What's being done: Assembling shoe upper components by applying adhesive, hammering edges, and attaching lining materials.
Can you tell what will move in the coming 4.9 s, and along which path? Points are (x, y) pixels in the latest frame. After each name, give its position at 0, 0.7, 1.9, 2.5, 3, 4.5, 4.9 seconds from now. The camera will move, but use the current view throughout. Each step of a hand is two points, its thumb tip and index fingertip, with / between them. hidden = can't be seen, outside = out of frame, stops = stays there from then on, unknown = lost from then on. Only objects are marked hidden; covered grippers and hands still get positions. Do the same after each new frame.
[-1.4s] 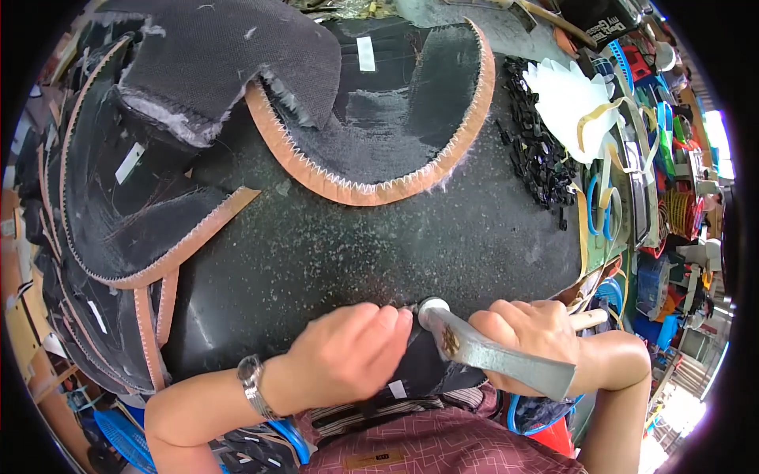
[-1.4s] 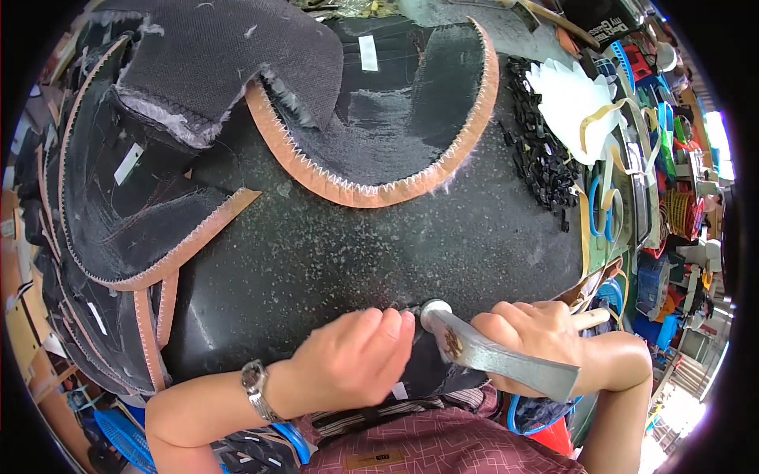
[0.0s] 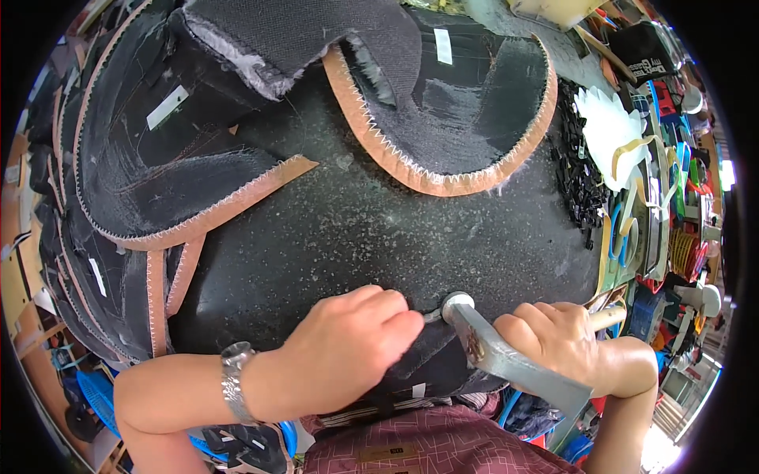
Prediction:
metal hammer with wooden handle: (492, 352) (477, 364) (440, 384) (448, 363) (447, 365) (444, 368) (436, 372)
black shoe upper with tan trim: (433, 361) (418, 366) (422, 383) (424, 368) (421, 374) (428, 372) (446, 387)
left hand: (398, 350)/(411, 326) (382, 339)/(372, 328) (351, 367)/(359, 343) (358, 354)/(364, 334) (372, 353)/(366, 327) (368, 357)/(368, 339) (379, 371)/(374, 342)
right hand: (506, 355)/(506, 330) (489, 366)/(490, 346) (462, 378)/(453, 361) (450, 371)/(452, 347) (459, 374)/(455, 350) (450, 366)/(448, 348) (460, 364)/(443, 340)

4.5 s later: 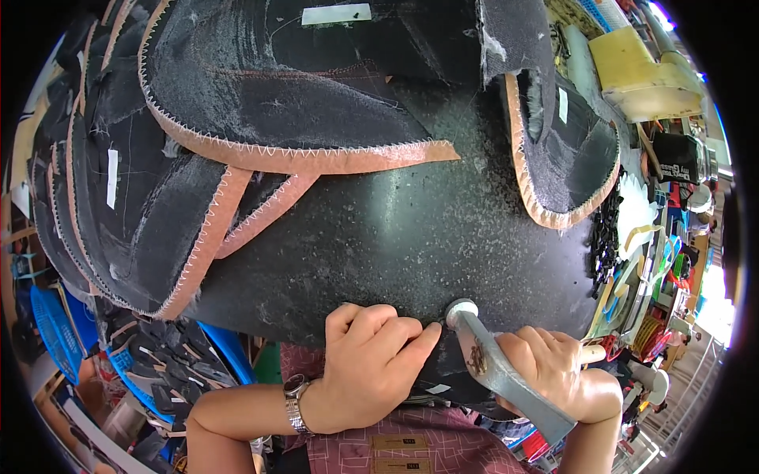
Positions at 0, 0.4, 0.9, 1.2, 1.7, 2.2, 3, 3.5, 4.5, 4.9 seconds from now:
metal hammer with wooden handle: (495, 367) (492, 370) (486, 371) (483, 366) (698, 275) (591, 143) (504, 366) (512, 350) (519, 350) (521, 336)
black shoe upper with tan trim: (448, 373) (460, 390) (451, 385) (452, 383) (566, 242) (570, 202) (569, 133) stops
black shoe upper with tan trim: (308, 50) (308, 50) (308, 50) (308, 50) (308, 50) (617, 252) (448, 369) (454, 371) (475, 380) (467, 373)
left hand: (423, 348)/(434, 330) (425, 364)/(430, 335) (415, 372)/(428, 345) (418, 377)/(429, 346) (630, 177)/(652, 108) unknown
right hand: (496, 367)/(506, 349) (509, 365)/(509, 341) (503, 371)/(503, 346) (488, 365)/(492, 341) (686, 304)/(687, 277) (574, 156)/(570, 156) (507, 372)/(520, 352) (517, 362)/(526, 333) (531, 352)/(536, 322) (525, 341)/(529, 322)

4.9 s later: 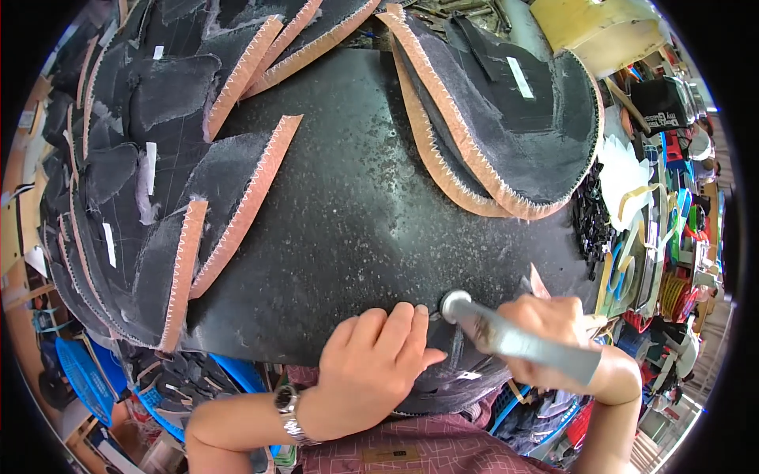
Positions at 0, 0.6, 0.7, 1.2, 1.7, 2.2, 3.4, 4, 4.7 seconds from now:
metal hammer with wooden handle: (500, 337) (532, 340) (511, 349) (500, 371) (496, 367) (498, 358) (495, 360) (493, 363) (519, 338)
black shoe upper with tan trim: (451, 379) (441, 368) (438, 370) (429, 383) (433, 395) (431, 386) (431, 382) (430, 382) (451, 382)
left hand: (430, 356)/(430, 326) (452, 312)/(464, 302) (445, 319)/(460, 306) (430, 335)/(442, 312) (426, 345)/(442, 322) (427, 326)/(444, 308) (418, 345)/(423, 325) (412, 343)/(419, 329) (418, 330)/(431, 313)
right hand: (508, 342)/(505, 321) (517, 357)/(532, 338) (508, 365)/(519, 338) (507, 372)/(508, 342) (508, 366)/(513, 338) (498, 368)/(510, 346) (499, 363)/(510, 346) (504, 367)/(505, 341) (516, 347)/(516, 319)

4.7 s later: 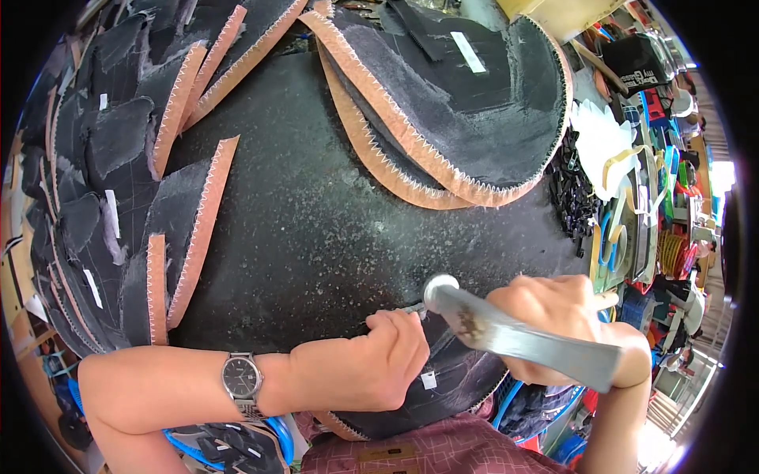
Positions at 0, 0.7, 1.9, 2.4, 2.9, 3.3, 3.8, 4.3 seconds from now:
metal hammer with wooden handle: (496, 333) (482, 338) (452, 341) (453, 343) (449, 350) (466, 350) (453, 340) (442, 349)
black shoe upper with tan trim: (436, 379) (431, 382) (436, 375) (432, 370) (445, 378) (462, 374) (448, 368) (477, 377)
left hand: (390, 334)/(399, 315) (381, 349)/(376, 329) (357, 350)/(366, 326) (367, 338)/(365, 323) (376, 356)/(367, 331) (380, 357)/(369, 331) (372, 331)/(365, 324) (398, 349)/(379, 327)
right hand: (494, 341)/(489, 314) (481, 355)/(483, 328) (452, 353)/(458, 334) (451, 356)/(446, 332) (456, 354)/(444, 322) (458, 355)/(450, 329) (460, 360)/(440, 323) (464, 354)/(442, 319)

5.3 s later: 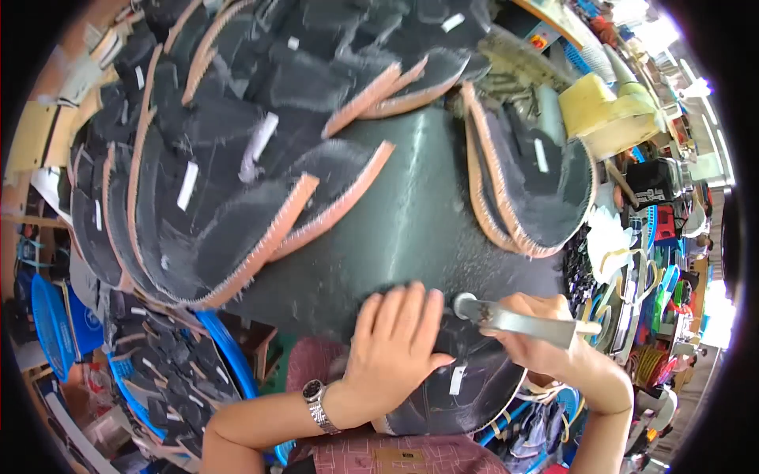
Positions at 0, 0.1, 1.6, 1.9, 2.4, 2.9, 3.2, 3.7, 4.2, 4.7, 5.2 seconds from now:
metal hammer with wooden handle: (506, 319) (524, 310) (615, 319) (534, 351) (492, 363) (494, 358) (501, 355) (496, 354) (496, 358) (536, 370) (500, 361)
black shoe upper with tan trim: (457, 373) (456, 370) (520, 159) stops
black shoe upper with tan trim: (202, 190) (202, 190) (511, 387) (444, 374) (439, 380) (449, 379) (457, 383) (454, 381) (453, 388) (433, 374) (434, 374)
left hand: (443, 349)/(427, 307) (444, 359)/(435, 317) (485, 349)/(491, 340) (439, 345)/(443, 313) (432, 333)/(439, 326) (429, 349)/(442, 330) (440, 354)/(438, 335) (432, 357)/(447, 335) (442, 365)/(442, 335) (471, 326)/(468, 319) (427, 345)/(442, 333)
right hand: (493, 335)/(498, 316) (510, 328)/(518, 313) (584, 323)/(574, 311) (520, 368)/(528, 349) (494, 369)/(501, 349) (501, 365)/(498, 338) (506, 361)/(502, 335) (501, 364)/(499, 334) (501, 363)/(499, 341) (523, 382)/(529, 374) (496, 376)/(507, 349)

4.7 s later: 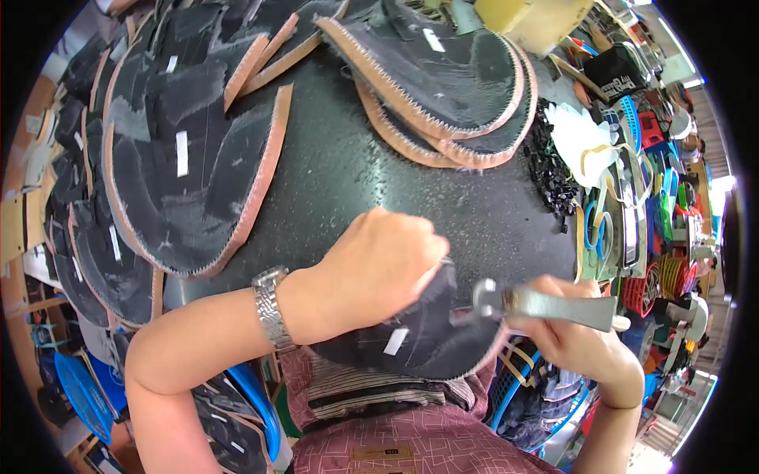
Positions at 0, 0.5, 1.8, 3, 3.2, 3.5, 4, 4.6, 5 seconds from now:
metal hammer with wooden handle: (528, 305) (482, 301) (458, 315) (433, 305) (434, 304) (441, 297) (431, 304) (427, 292) (428, 301)
black shoe upper with tan trim: (409, 332) (417, 316) (398, 321) (369, 316) (373, 319) (385, 310) (398, 319) (401, 312) (414, 327)
left hand: (430, 265)/(423, 258) (387, 298)/(401, 281) (355, 299)/(366, 277) (343, 288)/(345, 269) (343, 304)/(348, 276) (355, 309)/(354, 284) (373, 307)/(364, 281) (364, 296)/(359, 282) (376, 306)/(370, 294)
right hand: (514, 323)/(520, 312) (483, 321)/(486, 285) (473, 316)/(470, 282) (447, 322)/(431, 282) (445, 319)/(425, 281) (449, 306)/(435, 274) (449, 293)/(439, 274) (440, 294)/(426, 262) (441, 305)/(423, 271)

